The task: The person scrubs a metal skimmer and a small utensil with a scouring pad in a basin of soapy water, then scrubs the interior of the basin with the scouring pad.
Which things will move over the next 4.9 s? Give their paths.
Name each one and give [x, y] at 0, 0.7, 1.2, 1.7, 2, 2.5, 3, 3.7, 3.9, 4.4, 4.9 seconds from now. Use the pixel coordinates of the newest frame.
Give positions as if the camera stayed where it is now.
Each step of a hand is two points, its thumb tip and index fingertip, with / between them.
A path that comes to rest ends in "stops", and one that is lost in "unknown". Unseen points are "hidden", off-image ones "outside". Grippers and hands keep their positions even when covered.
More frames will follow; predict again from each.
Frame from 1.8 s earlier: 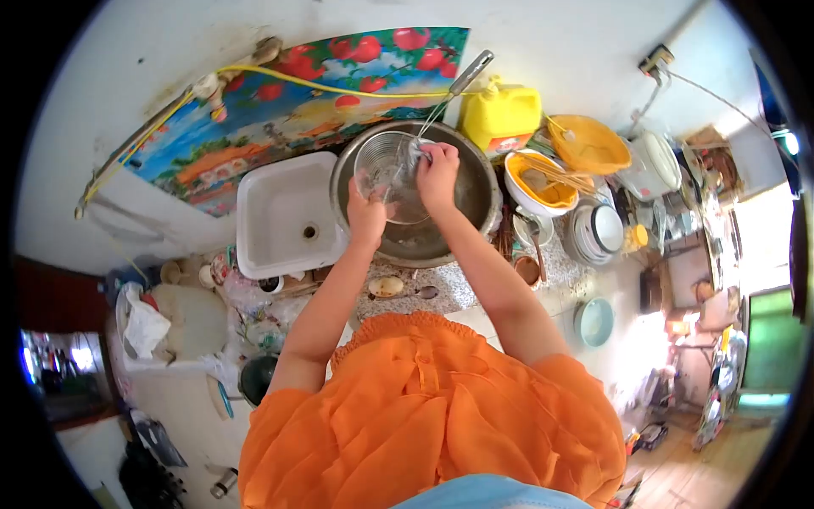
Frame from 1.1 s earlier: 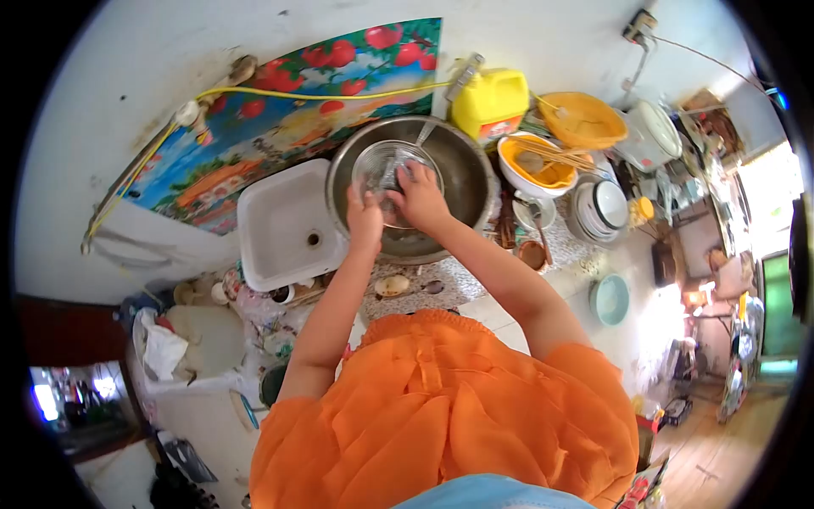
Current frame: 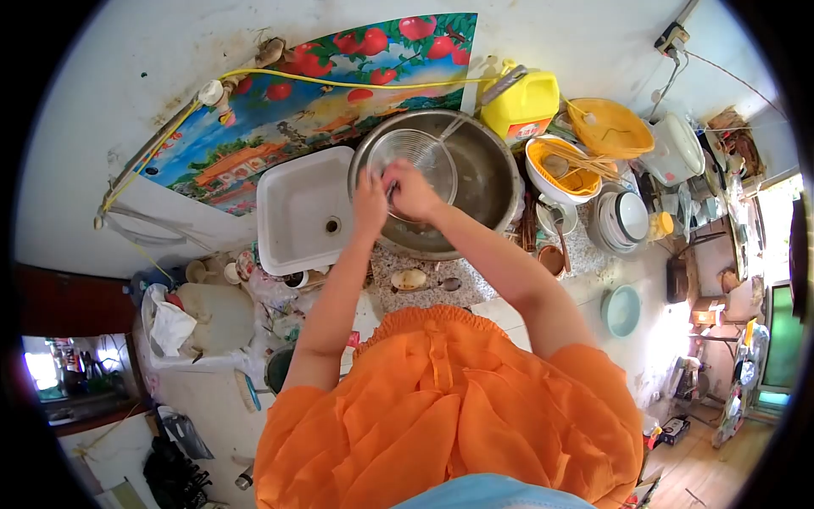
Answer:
wire mesh skimmer: [417, 165] [404, 144] [401, 147] [402, 152] [389, 157] [390, 166] [391, 161] [404, 157] [396, 149] [405, 141] [395, 137]
gray scouring pad: [389, 188] [387, 182] [411, 173] [413, 181] [415, 183] [431, 168] [413, 174] [401, 130] [396, 159] [384, 168] [388, 172]
left hand: [376, 176]/[372, 169] [367, 161]/[358, 142] [369, 165]/[366, 151] [359, 168]/[360, 157] [365, 182]/[362, 170] [373, 191]/[369, 168] [378, 191]/[369, 166] [403, 181]/[387, 155] [398, 183]/[386, 160] [394, 184]/[384, 155] [374, 166]/[364, 143]
right hand: [394, 190]/[387, 189] [399, 194]/[383, 179] [424, 191]/[409, 174] [409, 207]/[400, 187] [413, 211]/[401, 193] [436, 196]/[424, 179] [418, 202]/[400, 173] [402, 144]/[401, 130] [409, 168]/[401, 160] [398, 174]/[392, 167] [395, 191]/[392, 177]

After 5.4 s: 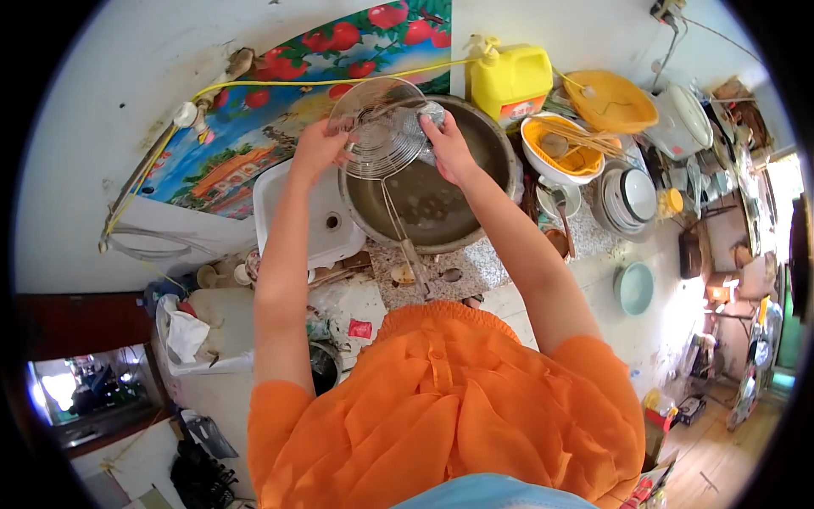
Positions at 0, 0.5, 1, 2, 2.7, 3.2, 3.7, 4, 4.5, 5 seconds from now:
wire mesh skimmer: [380, 130] [385, 112] [398, 127] [399, 139] [402, 154] [398, 134] [391, 145] [429, 157] [414, 150] [399, 157]
gray scouring pad: [427, 121] [419, 126] [439, 130] [400, 166] [403, 148] [390, 170] [397, 159] [438, 160] [456, 155] [421, 136]
left hand: [344, 130]/[350, 121] [393, 154]/[403, 170] [389, 169]/[393, 188] [390, 183]/[395, 176] [384, 187]/[393, 178] [383, 184]/[386, 165] [372, 180]/[368, 152] [384, 188]/[391, 151] [386, 177]/[388, 179] [400, 199]/[395, 201]
right hand: [422, 121]/[424, 112] [404, 141]/[398, 139] [431, 133]/[428, 123] [413, 161]/[405, 149] [415, 150]/[412, 144] [406, 171]/[401, 162] [409, 160]/[400, 158] [477, 148]/[442, 132] [476, 136]/[459, 142] [417, 146]/[414, 120]

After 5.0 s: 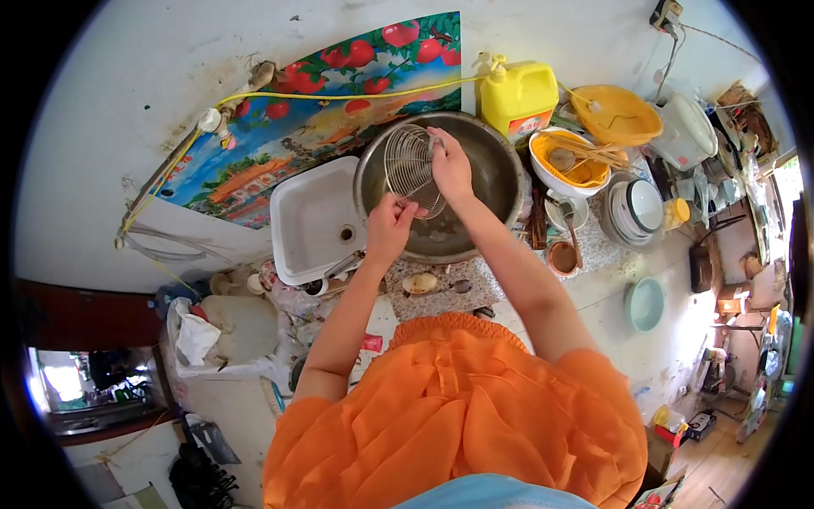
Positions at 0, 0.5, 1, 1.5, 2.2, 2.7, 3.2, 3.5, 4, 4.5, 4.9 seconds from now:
wire mesh skimmer: [411, 168] [401, 192] [390, 176] [384, 171] [383, 197] [399, 188] [396, 194] [411, 189] [396, 178] [401, 169] [404, 173]
gray scouring pad: [431, 148] [396, 163] [428, 161] [380, 183] [470, 164] [407, 179] [404, 170] [437, 163] [435, 159] [459, 168] [424, 160]
left hand: [412, 207]/[407, 209] [405, 213]/[399, 211] [381, 207]/[380, 205] [381, 199]/[379, 197] [376, 221]/[376, 219] [400, 207]/[398, 208] [396, 214]/[396, 212] [397, 208]/[397, 206] [392, 187]/[399, 191] [392, 190]/[391, 194] [403, 195]/[402, 198]
right hand: [428, 157]/[425, 133] [407, 154]/[399, 136] [431, 147]/[419, 136] [386, 198]/[379, 175] [454, 171]/[458, 160] [417, 186]/[407, 174] [403, 177]/[397, 162] [445, 163]/[444, 159] [442, 177]/[437, 161] [456, 176]/[457, 165] [423, 174]/[426, 166]

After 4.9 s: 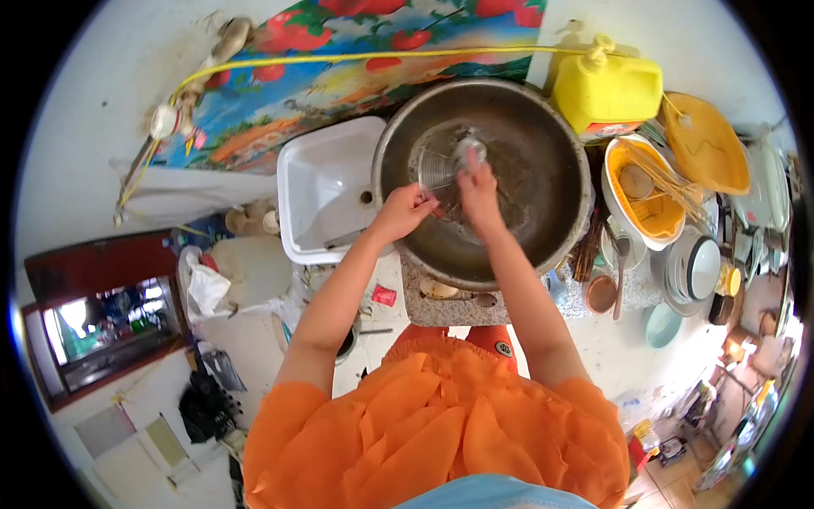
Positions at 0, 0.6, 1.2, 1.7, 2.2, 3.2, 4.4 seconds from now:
wire mesh skimmer: [439, 171] [450, 174] [447, 148] [493, 161] [468, 161] [464, 147] [528, 123]
gray scouring pad: [468, 153] [491, 168] [513, 165] [464, 142] [487, 143] [435, 167] [477, 197]
left hand: [433, 202]/[432, 203] [433, 208]/[406, 177] [411, 170]/[412, 180] [449, 202]/[457, 200] [447, 191]/[452, 195] [437, 195]/[446, 193] [456, 220]/[459, 227]
right hand: [464, 174]/[470, 159] [485, 172]/[482, 173] [499, 177]/[502, 167] [462, 144]/[470, 132] [483, 156]/[484, 146] [432, 174]/[433, 161] [468, 185]/[472, 181]

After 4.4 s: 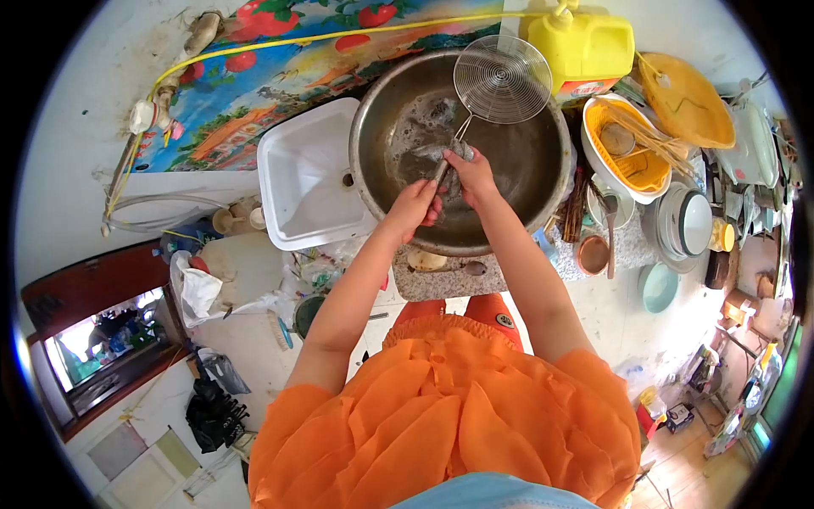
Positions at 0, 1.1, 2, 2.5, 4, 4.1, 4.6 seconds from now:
wire mesh skimmer: [500, 84] [475, 87] [448, 90] [485, 86] [469, 108] stops
gray scouring pad: [455, 163] [432, 140] [432, 164] [430, 142] [541, 49] [541, 48] [526, 73]
left hand: [435, 185]/[440, 193] [426, 201]/[430, 217] [395, 176]/[407, 179] [406, 184]/[421, 198] [532, 9]/[575, 0] [532, 9]/[575, 2] [477, 69]/[475, 50]
right hand: [445, 150]/[449, 148] [439, 136]/[438, 137] [428, 161]/[433, 148] [423, 145]/[428, 135] [545, 41]/[539, 30] [546, 40]/[541, 28] [539, 69]/[529, 57]

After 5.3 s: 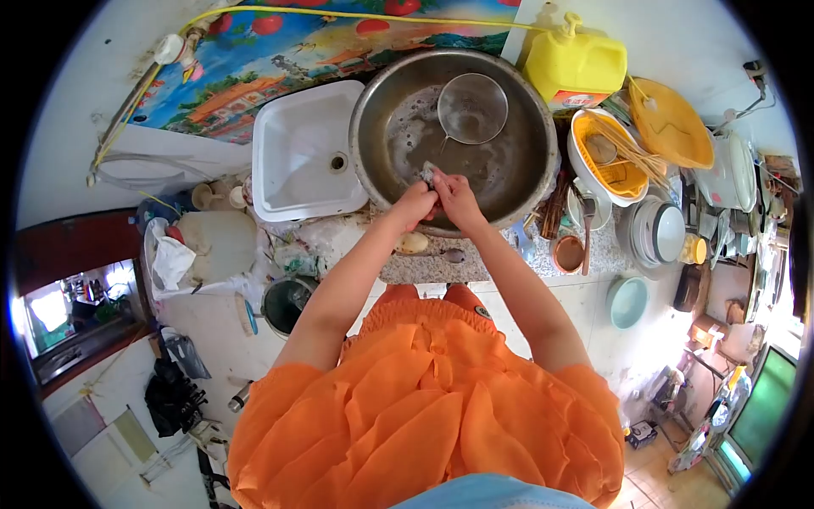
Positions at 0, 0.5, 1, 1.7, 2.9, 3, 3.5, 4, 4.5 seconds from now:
wire mesh skimmer: [471, 112] [469, 88] [505, 44] [474, 33] [316, 79] [307, 97] [342, 49] [278, 43] [260, 45]
gray scouring pad: [431, 174] [423, 171] [451, 150] [433, 149] [426, 170] [426, 171] [429, 176] [424, 154] [439, 187]
left hand: [440, 194]/[440, 192] [428, 201]/[426, 203] [431, 198]/[433, 202] [421, 193]/[413, 191] [318, 103]/[334, 108] [306, 111]/[321, 114] [326, 84]/[341, 97] [311, 106]/[351, 119] [305, 78]/[345, 111]
right hand: [433, 178]/[438, 164] [425, 182]/[422, 165] [454, 144]/[439, 144] [422, 150]/[432, 152] [417, 181]/[430, 167] [417, 181]/[433, 164] [417, 152]/[411, 182] [411, 167]/[436, 152] [415, 169]/[416, 177]

